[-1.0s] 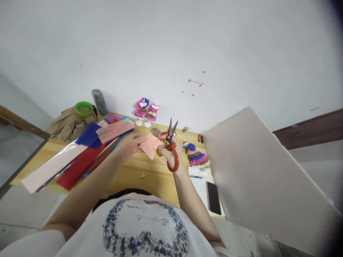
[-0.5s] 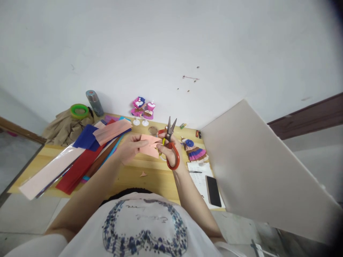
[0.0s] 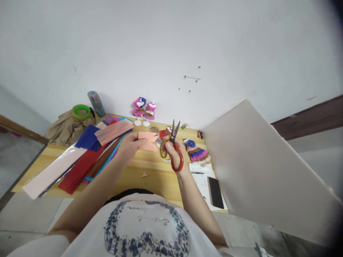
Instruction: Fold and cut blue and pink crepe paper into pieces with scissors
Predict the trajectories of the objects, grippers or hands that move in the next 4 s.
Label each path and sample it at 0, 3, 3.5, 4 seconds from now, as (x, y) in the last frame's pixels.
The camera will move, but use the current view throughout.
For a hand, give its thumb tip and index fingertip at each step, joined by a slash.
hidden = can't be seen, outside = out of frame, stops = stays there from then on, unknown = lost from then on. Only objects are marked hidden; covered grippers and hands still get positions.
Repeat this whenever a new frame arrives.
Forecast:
red-handled scissors: (173, 143) (158, 152) stops
left hand: (151, 140)/(153, 136) (154, 142)/(154, 143) unknown
right hand: (165, 143)/(164, 140) (152, 154)/(154, 150) (151, 153)/(155, 152) (151, 153)/(155, 153)

